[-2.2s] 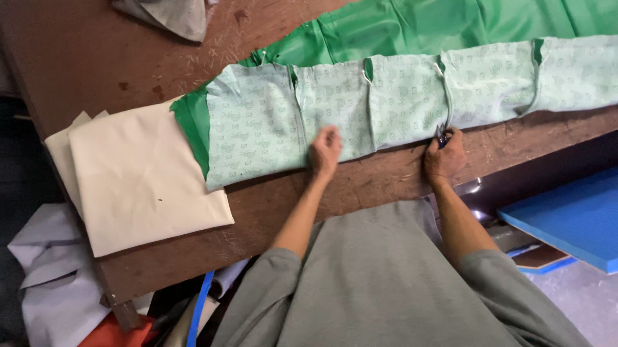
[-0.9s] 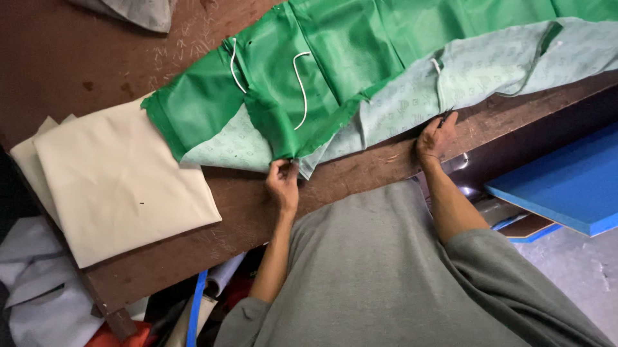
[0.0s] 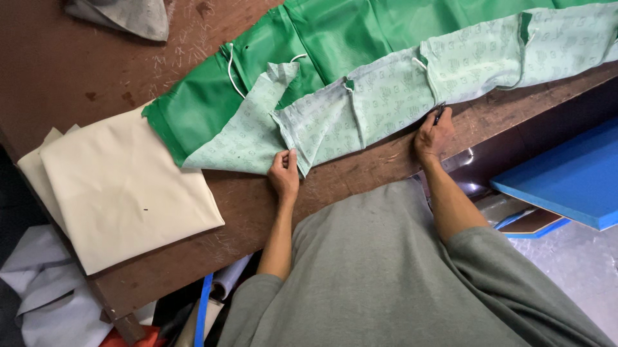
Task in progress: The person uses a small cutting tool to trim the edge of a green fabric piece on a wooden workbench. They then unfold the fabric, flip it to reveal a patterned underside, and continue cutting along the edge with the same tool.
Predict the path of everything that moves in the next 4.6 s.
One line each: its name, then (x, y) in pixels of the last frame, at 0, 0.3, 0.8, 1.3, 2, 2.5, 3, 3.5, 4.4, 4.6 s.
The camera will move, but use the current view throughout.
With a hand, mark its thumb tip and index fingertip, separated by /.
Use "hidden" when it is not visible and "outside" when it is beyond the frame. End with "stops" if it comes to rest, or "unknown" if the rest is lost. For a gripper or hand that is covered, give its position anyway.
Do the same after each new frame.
green vinyl fabric with patterned underside: (377, 82) (377, 83) (378, 83) (378, 83) (378, 82) (378, 83) (376, 83) (384, 74) (382, 70) (360, 72)
small dark thread snips: (438, 115) (438, 115) (439, 114) (438, 114) (438, 113) (438, 114) (437, 115) (448, 115) (376, 148) (365, 154)
left hand: (294, 147)/(292, 150) (294, 147)/(292, 150) (294, 149)/(292, 152) (294, 150)/(292, 152) (294, 149)/(293, 152) (295, 150)/(293, 154) (294, 151)/(292, 154) (289, 148)/(286, 147) (354, 183)/(355, 171) (342, 176)/(341, 169)
right hand: (436, 104)/(437, 108) (436, 105)/(438, 107) (435, 105)/(438, 108) (434, 106)/(437, 109) (433, 106)/(437, 109) (434, 107)/(436, 111) (432, 109)/(437, 110) (452, 100)/(443, 105) (364, 151)/(370, 144) (364, 160)/(361, 150)

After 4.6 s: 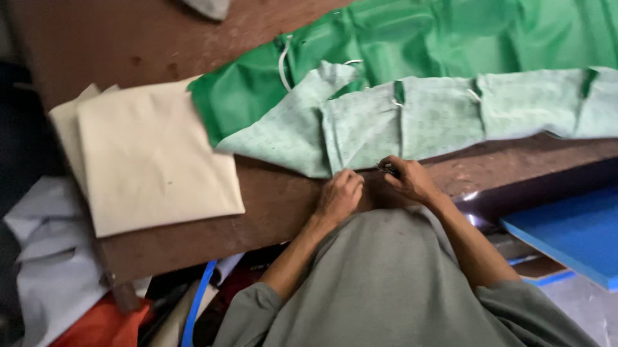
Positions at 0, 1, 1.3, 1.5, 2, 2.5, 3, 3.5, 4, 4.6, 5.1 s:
green vinyl fabric with patterned underside: (401, 87) (401, 87) (393, 71) (401, 57) (439, 46) outside outside outside outside outside outside
small dark thread snips: (388, 169) (352, 138) (353, 129) (361, 132) (406, 156) (506, 163) (609, 166) outside outside outside outside
left hand: (360, 185)/(360, 179) (317, 154)/(311, 154) (301, 135)/(294, 136) (283, 124)/(275, 130) (290, 99)/(278, 87) (520, 117)/(530, 113) (567, 113)/(590, 99) outside outside outside outside
right hand: (386, 174)/(384, 164) (342, 136)/(341, 128) (345, 127)/(344, 120) (354, 130)/(354, 127) (403, 152)/(401, 148) (503, 162)/(498, 156) (612, 164)/(599, 163) outside outside outside outside

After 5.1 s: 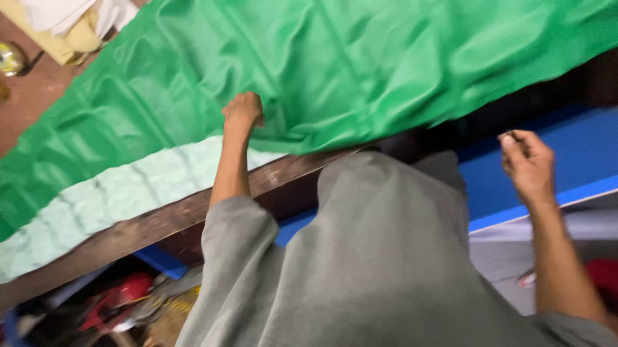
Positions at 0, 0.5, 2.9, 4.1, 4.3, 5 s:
green vinyl fabric with patterned underside: (275, 82) (354, 35) (472, 14) (448, 19) (446, 19) (442, 18)
small dark thread snips: (512, 137) (555, 70) outside outside outside outside
left hand: (261, 123)/(256, 108) (424, 104)/(417, 95) outside (517, 37)/(439, 8) (517, 32)/(439, 5) (511, 36)/(437, 8)
right hand: (500, 135)/(497, 135) (550, 67)/(539, 68) outside outside outside outside

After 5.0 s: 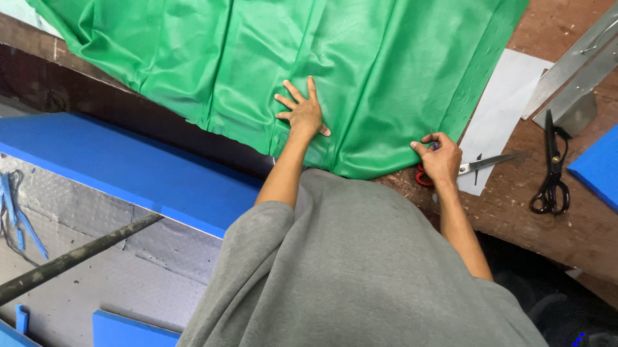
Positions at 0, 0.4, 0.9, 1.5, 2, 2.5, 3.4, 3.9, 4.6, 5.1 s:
green vinyl fabric with patterned underside: (285, 75) (286, 76) (323, 59) (323, 45) (321, 34) (288, 45) (276, 86) (251, 63) (248, 14) (247, 15)
small dark thread snips: (434, 146) (433, 147) (439, 141) (445, 136) (446, 133) (435, 141) (372, 169) (378, 196) (351, 215) (333, 192)
left hand: (330, 135)/(306, 73) (329, 136)/(305, 76) (335, 130)/(313, 72) (343, 125)/(321, 68) (345, 123)/(322, 65) (333, 129)/(310, 71) (320, 134)/(337, 94) (344, 164)/(360, 158) (356, 193)/(357, 196) (358, 177)/(366, 179)
right hand: (405, 135)/(420, 133) (406, 137)/(420, 135) (409, 132)/(426, 128) (417, 129)/(433, 126) (417, 126)/(434, 123) (405, 131)/(424, 125) (349, 176)/(370, 158) (361, 184)/(378, 186) (346, 207)/(350, 206) (330, 192)/(332, 194)

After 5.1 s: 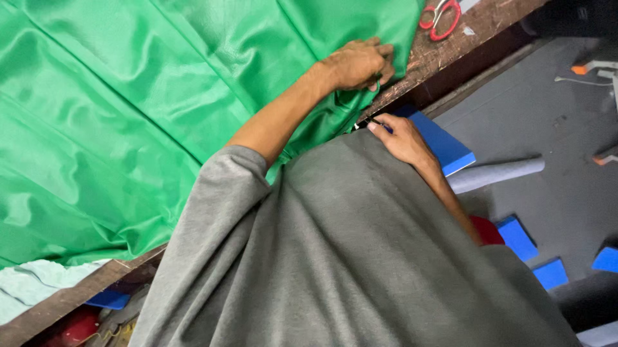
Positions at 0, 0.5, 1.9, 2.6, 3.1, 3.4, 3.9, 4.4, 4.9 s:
green vinyl fabric with patterned underside: (164, 101) (152, 94) (158, 111) (164, 117) (165, 120) (166, 120) (167, 121) stops
small dark thread snips: (372, 121) (381, 132) (374, 125) (383, 126) (379, 121) (375, 118) (372, 116) stops
left hand: (377, 89)/(384, 82) (383, 100)/(387, 86) (373, 117)/(375, 115) (383, 110)/(389, 110) (388, 112)/(390, 110) (393, 108)/(393, 105) (397, 108)/(396, 103) (399, 104)/(399, 101) (406, 99)/(406, 95)

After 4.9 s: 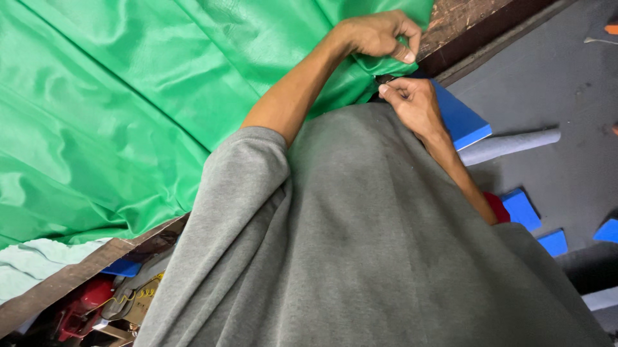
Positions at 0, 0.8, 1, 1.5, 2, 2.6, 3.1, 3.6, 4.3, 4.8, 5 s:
green vinyl fabric with patterned underside: (160, 97) (161, 99) (163, 99) (163, 99) (163, 99) (165, 99) (163, 97) (142, 90) stops
small dark thread snips: (384, 82) (382, 80) (385, 81) (384, 80) (381, 79) (379, 78) (373, 76) (372, 88) (374, 71) (373, 66) (372, 64)
left hand: (421, 66)/(420, 62) (427, 65)/(425, 57) (430, 65)/(429, 57) (429, 65)/(428, 59) (430, 64)/(429, 59) (435, 67)/(434, 60) (417, 69)/(426, 55) (369, 51)/(396, 16) (396, 39)/(387, 25) stops
right hand: (382, 89)/(381, 89) (380, 85)/(379, 87) (380, 85)/(381, 86) (382, 87)/(384, 87) (380, 83)/(380, 86) (378, 82)/(378, 85) (376, 81)/(376, 84) (373, 102)/(374, 89) (375, 82)/(376, 83) (375, 75)/(373, 79) (374, 73)/(370, 78)

